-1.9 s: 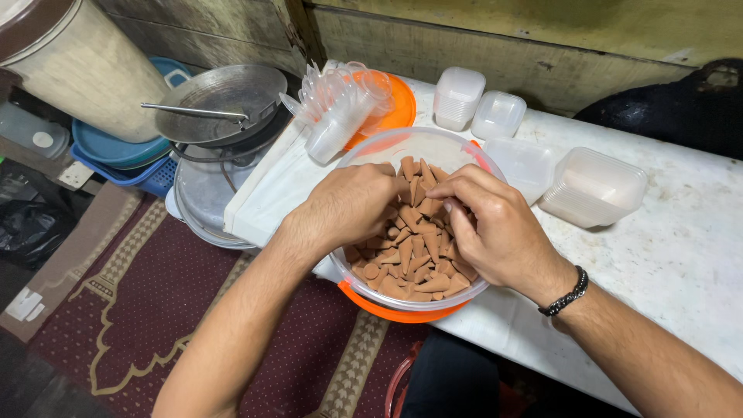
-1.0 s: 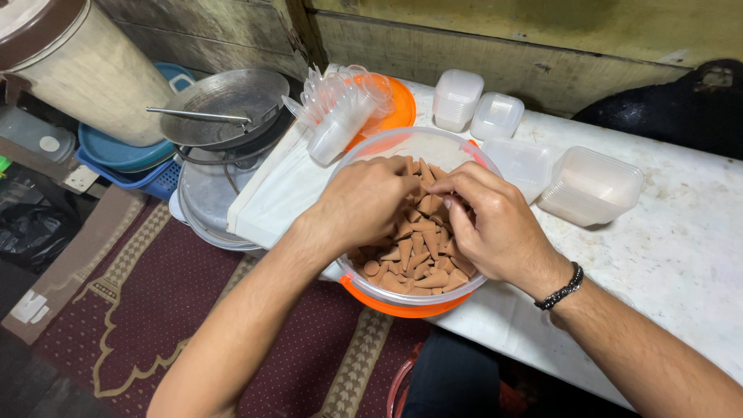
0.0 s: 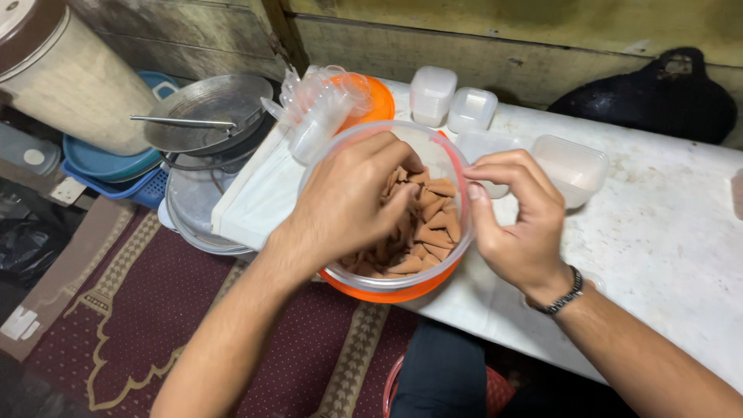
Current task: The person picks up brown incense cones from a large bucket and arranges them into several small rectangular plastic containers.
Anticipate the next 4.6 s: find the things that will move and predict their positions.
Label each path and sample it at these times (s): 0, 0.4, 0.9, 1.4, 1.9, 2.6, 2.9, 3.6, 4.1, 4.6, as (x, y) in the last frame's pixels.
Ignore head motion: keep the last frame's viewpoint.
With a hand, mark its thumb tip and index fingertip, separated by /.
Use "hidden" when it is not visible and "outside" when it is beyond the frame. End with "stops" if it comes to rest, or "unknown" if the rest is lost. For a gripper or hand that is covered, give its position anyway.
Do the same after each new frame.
brown incense cone: hidden (606, 316) (622, 310) (583, 294) hidden hidden hidden hidden hidden hidden
left hand: (415, 197)/(414, 179) (597, 326)/(616, 319) (606, 318)/(644, 252) (562, 279)/(569, 233) (546, 283)/(549, 250) (551, 285)/(555, 251) (557, 292)/(555, 250) (550, 283)/(550, 247) (588, 296)/(612, 259) (389, 202)/(411, 183)
right hand: (476, 187)/(466, 180) (634, 285)/(632, 278) (632, 327)/(631, 324) (600, 303)/(600, 301) (569, 297)/(569, 299) (578, 297)/(577, 298) (580, 299)/(574, 300) (598, 299)/(587, 296) (604, 269)/(586, 263) (469, 192)/(446, 197)

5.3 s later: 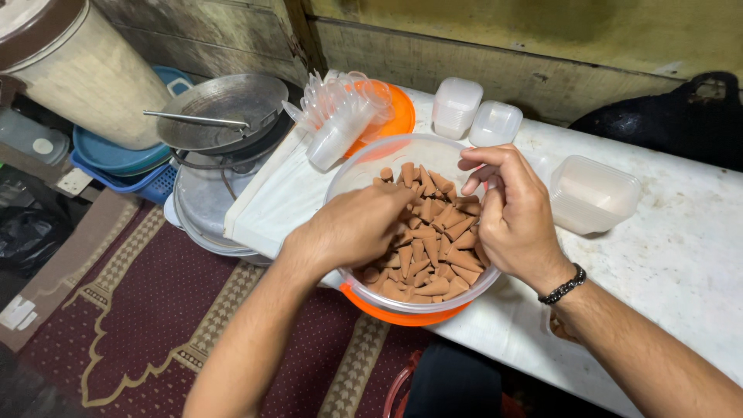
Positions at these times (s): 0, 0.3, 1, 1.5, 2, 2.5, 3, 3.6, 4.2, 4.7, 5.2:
brown incense cone: hidden hidden hidden hidden (448, 179) (572, 263) (692, 340) (621, 318) (608, 315) (602, 313) (600, 313)
left hand: (398, 230)/(411, 218) (423, 161)/(428, 158) (434, 203)/(427, 185) (443, 199)/(433, 184) (444, 188)/(438, 176) (585, 289)/(541, 263) (696, 359)/(685, 347) (573, 305)/(572, 273) (577, 316)/(577, 276) (584, 326)/(579, 276) (584, 327)/(580, 278)
right hand: (500, 186)/(468, 164) (500, 187)/(467, 165) (492, 185)/(464, 166) (491, 187)/(464, 167) (493, 187)/(467, 167) (589, 286)/(616, 273) (700, 365)/(706, 358) (633, 338)/(632, 334) (603, 346)/(601, 346) stops

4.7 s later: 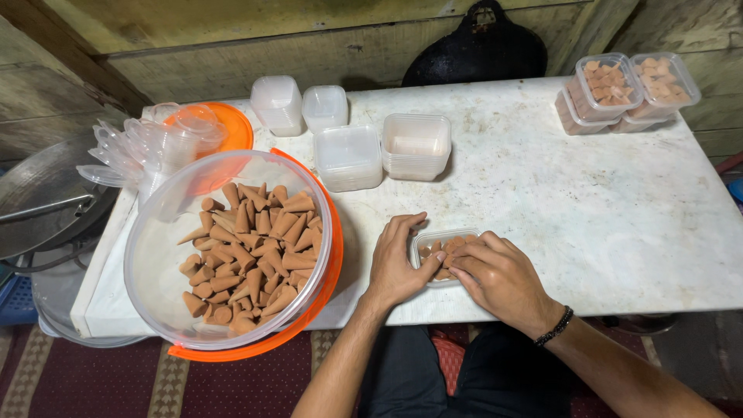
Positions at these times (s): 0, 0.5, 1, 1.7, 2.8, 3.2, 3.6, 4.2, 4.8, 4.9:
left hand: (444, 263)/(427, 221) (445, 264)/(429, 223) (443, 261)/(428, 223) (442, 265)/(431, 225) (429, 273)/(423, 242) (276, 332)/(270, 293) (213, 258)/(217, 231) (264, 271)/(261, 254) (229, 238)/(219, 225) (236, 242)/(223, 229)
right hand: (456, 276)/(456, 275) (459, 274)/(462, 274) (477, 276)/(466, 274) (474, 278)/(457, 273) (485, 264)/(459, 262) (358, 235)/(334, 250) (279, 194)/(246, 199) (278, 181)/(240, 170) (234, 236)/(222, 231) (242, 239)/(229, 239)

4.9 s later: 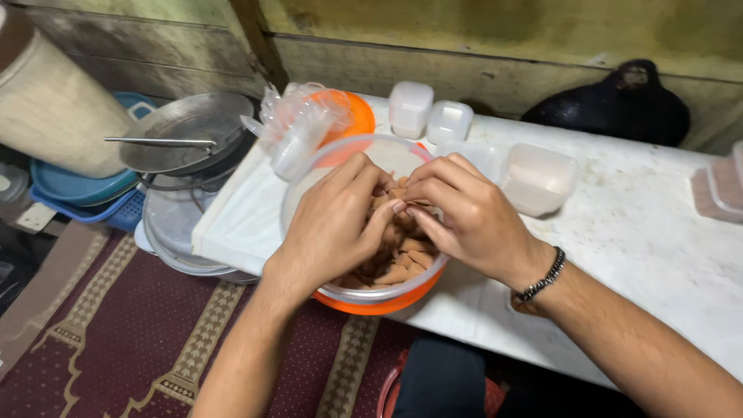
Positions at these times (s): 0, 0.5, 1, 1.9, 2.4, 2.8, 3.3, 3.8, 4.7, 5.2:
brown incense cone: (399, 195) (594, 281) (574, 310) (551, 307) hidden hidden hidden hidden hidden hidden
left hand: (395, 213)/(387, 198) (580, 296)/(580, 268) (532, 311)/(530, 250) (531, 316)/(524, 246) (528, 316)/(523, 249) (537, 321)/(525, 251) (540, 322)/(540, 280) (540, 318)/(539, 295) (544, 323)/(543, 305) (539, 318)/(540, 295)
right hand: (409, 211)/(402, 207) (593, 298)/(598, 283) (571, 326)/(576, 319) (547, 321)/(551, 317) (573, 323)/(557, 318) (576, 327)/(551, 315) (572, 328)/(546, 311) (576, 325)/(549, 310) (584, 331)/(555, 314) (589, 332)/(557, 313)

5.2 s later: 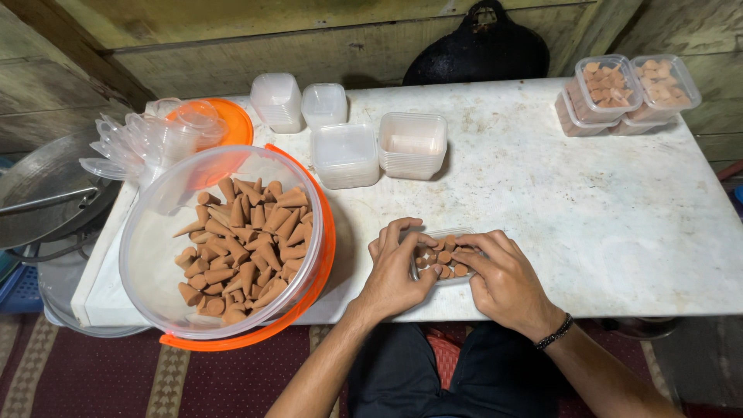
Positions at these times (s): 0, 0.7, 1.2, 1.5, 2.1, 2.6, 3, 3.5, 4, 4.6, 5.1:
brown incense cone: hidden hidden hidden hidden hidden hidden hidden hidden (440, 264) (431, 248) hidden
left hand: (438, 278)/(434, 255) (426, 295)/(433, 272) (171, 254)/(185, 237) (189, 239)/(197, 224) (243, 245)/(254, 242) (252, 261)/(263, 247) (238, 260)/(237, 239) (409, 300)/(405, 288) (436, 281)/(440, 225) (425, 251)/(411, 221) (411, 251)/(401, 230)
right hand: (483, 276)/(455, 267) (482, 257)/(451, 251) (308, 228)/(264, 237) (267, 200)/(215, 196) (275, 197)/(221, 189) (270, 196)/(218, 191) (282, 190)/(248, 183) (465, 249)/(452, 234) (454, 282)/(444, 283) (445, 264)/(442, 262) (433, 264)/(434, 264)

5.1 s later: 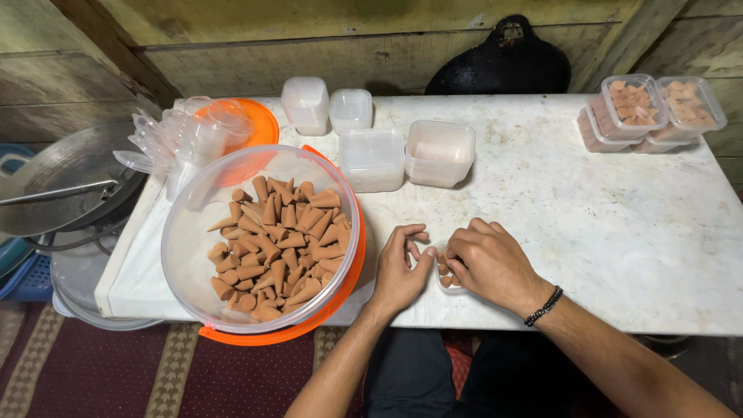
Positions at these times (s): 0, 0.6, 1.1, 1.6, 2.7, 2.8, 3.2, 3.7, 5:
left hand: (433, 256)/(424, 235) (433, 256)/(427, 235) (432, 256)/(428, 237) (444, 303)/(444, 273) (266, 201)/(263, 197) (266, 199)/(261, 199) (266, 202)/(266, 198) (268, 201)/(265, 199) (469, 270)/(469, 270)
right hand: (455, 269)/(456, 270) (456, 266)/(460, 266) (475, 260)/(477, 259) (461, 244)/(451, 236) (315, 198)/(275, 192) (313, 198)/(275, 193) (311, 199)/(275, 194) (312, 198)/(277, 194) (509, 268)/(506, 258)

